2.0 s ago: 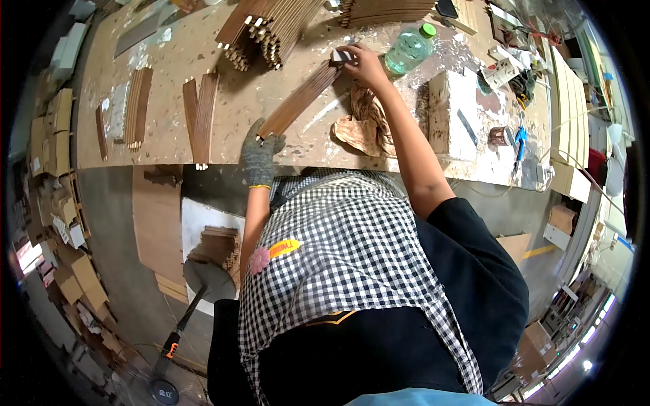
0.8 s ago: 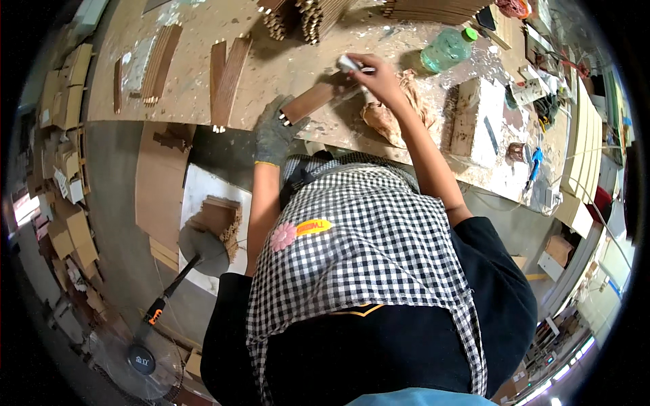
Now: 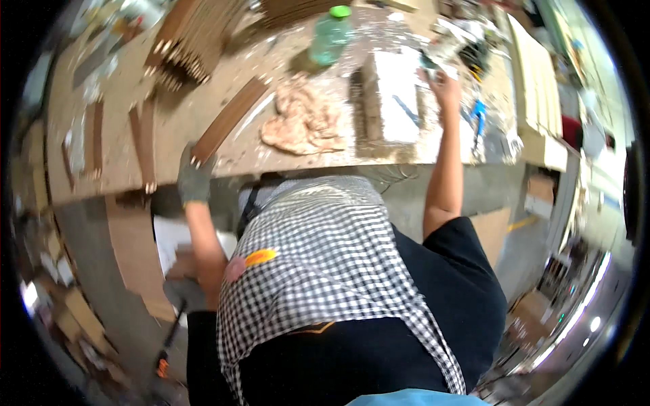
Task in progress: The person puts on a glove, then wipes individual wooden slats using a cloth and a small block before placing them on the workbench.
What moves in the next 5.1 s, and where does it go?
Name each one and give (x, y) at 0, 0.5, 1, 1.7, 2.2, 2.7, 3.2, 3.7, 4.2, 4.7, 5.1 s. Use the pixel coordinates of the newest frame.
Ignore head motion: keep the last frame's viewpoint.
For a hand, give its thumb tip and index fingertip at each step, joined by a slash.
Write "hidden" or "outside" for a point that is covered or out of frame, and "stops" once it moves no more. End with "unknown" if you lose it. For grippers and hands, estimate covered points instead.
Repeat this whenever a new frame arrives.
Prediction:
brown wooden slats with dowel ends: (230, 118) (227, 120) (237, 115) (241, 122) (237, 123) (243, 126) (251, 125) (235, 126) (240, 140) (229, 147) (239, 131)
small gray block: (430, 65) hidden hidden hidden hidden (427, 83) stops
stained beige cloth: (304, 120) (304, 120) (304, 117) (303, 128) (306, 127) (317, 100) (289, 64) (259, 71) (247, 98) (240, 109) (291, 67)
left hand: (204, 157)/(194, 145) (198, 154)/(197, 148) (211, 151)/(205, 145) (220, 156)/(225, 150) (216, 150)/(221, 150) (218, 151)/(230, 152) (232, 151)/(243, 146) (219, 152)/(240, 149) (220, 167)/(242, 166) (219, 157)/(232, 154) (216, 157)/(232, 153)
right hand: (426, 78)/(436, 75) (356, 75)/(349, 55) (283, 112)/(285, 100) (271, 107)/(286, 96) (269, 123)/(280, 105) (313, 99)/(327, 92) (281, 65)/(283, 57) (252, 65)/(252, 61) (234, 86)/(248, 97) (248, 129)/(236, 117) (280, 76)/(282, 59)

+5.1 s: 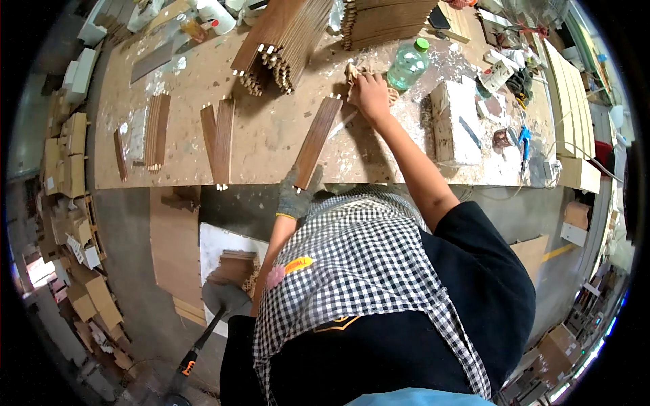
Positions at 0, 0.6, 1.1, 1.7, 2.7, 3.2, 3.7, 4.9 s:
brown wooden slats with dowel ends: (316, 141) (316, 140) (309, 144) (302, 143) (316, 129) (313, 155) (298, 119) (302, 123)
stained beige cloth: (366, 86) (373, 62) (410, 37) (437, 94) (318, 153) (328, 129) (309, 147) (312, 151)
green plastic bottle: (407, 66) (407, 66) (399, 67) (428, 53) (404, 65) stops
left hand: (294, 163)/(306, 162) (318, 176)/(311, 167) (275, 169)/(305, 163) (305, 174)/(285, 149) (307, 171)/(308, 162) (300, 174)/(307, 168) (293, 161)/(297, 152) (316, 179)/(313, 166)
right hand: (355, 94)/(357, 78) (377, 74)/(382, 64) (409, 44)/(413, 30) (458, 69)/(445, 64) (318, 145)/(324, 134) (326, 124)/(334, 115) (315, 157)/(309, 140) (325, 169)/(307, 156)

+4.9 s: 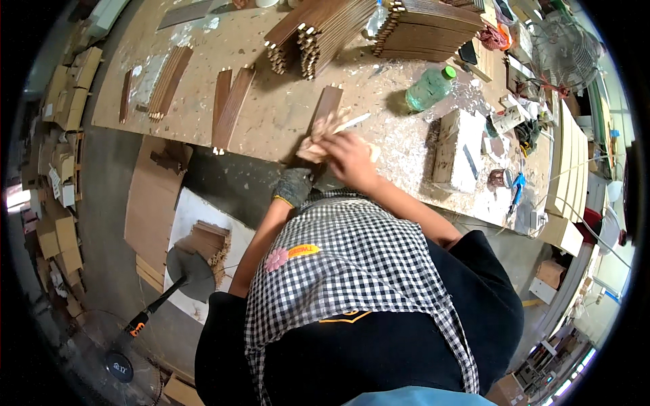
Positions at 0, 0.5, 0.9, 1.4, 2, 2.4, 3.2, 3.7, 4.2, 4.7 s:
brown wooden slats with dowel ends: (325, 110) (317, 133) (321, 153) (335, 148) outside outside (349, 2) stops
stained beige cloth: (327, 138) (333, 89) (341, 111) (368, 133) (379, 142) (395, 128) (394, 125) (435, 135) (328, 126) (363, 117)
brown wooden slats with dowel ends: hidden (315, 9) (315, 9) (315, 9) (315, 9) (315, 9) outside (346, 125) (352, 113) (355, 119)
left hand: (316, 168)/(317, 155) (297, 148)/(306, 150) (296, 163)/(304, 159) (312, 175)/(310, 166) (351, 7)/outside (387, 20)/outside (277, 28)/(273, 21) (320, 165)/(313, 136) (315, 144)/(311, 136) (330, 136)/(330, 128)
right hand: (333, 159)/(321, 141) (339, 94)/(338, 87) (334, 121)/(343, 110) (372, 111)/(375, 117) (376, 128)/(382, 140) (406, 126)/(407, 135) (380, 138)/(390, 122) (457, 139)/(443, 124) (335, 160)/(323, 140) (360, 145)/(359, 121)

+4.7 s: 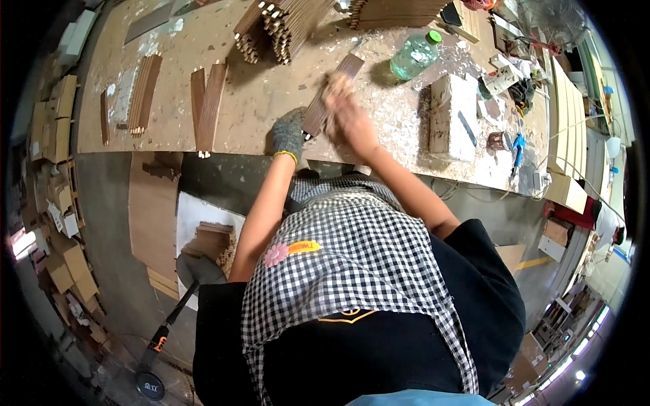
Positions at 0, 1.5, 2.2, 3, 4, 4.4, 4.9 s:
stained beige cloth: (337, 93) (323, 118) (372, 109) (320, 108) (356, 123) (371, 127) (388, 128)
brown wooden slats with dowel ends: (329, 95) (335, 84) (318, 61) (321, 92) (182, 59) outside (250, 2)
left hand: (307, 120)/(305, 112) (341, 119)/(343, 102) (325, 92)/(306, 85) (323, 126)/(338, 126) (220, 107)/(197, 87) (240, 24)/(234, 14) (217, 87)/(191, 79)
right hand: (340, 123)/(334, 99) (327, 101)/(335, 87) (375, 99)/(375, 84) (324, 113)/(315, 98) (357, 118)/(362, 109) (364, 129)/(366, 120) (408, 114)/(403, 106)

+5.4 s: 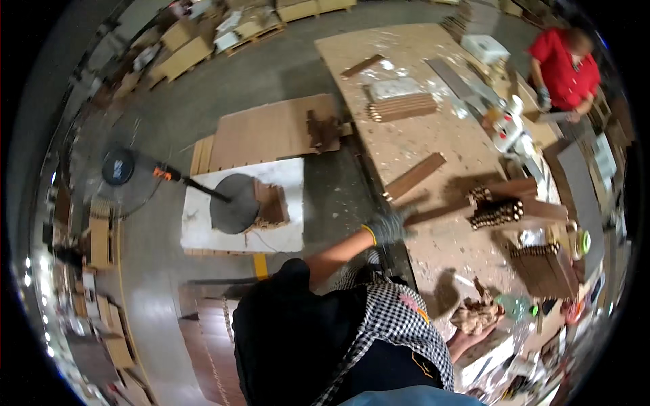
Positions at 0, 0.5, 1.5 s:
stained beige cloth: (475, 313) (455, 267) (451, 253)
brown wooden slats with dowel ends: (435, 213) (467, 266) (451, 253)
left hand: (415, 236)/(414, 208) (435, 281)/(442, 268) (415, 256)/(423, 248)
right hand: (498, 322)/(494, 307) (452, 274)/(462, 261) (442, 264)/(447, 251)

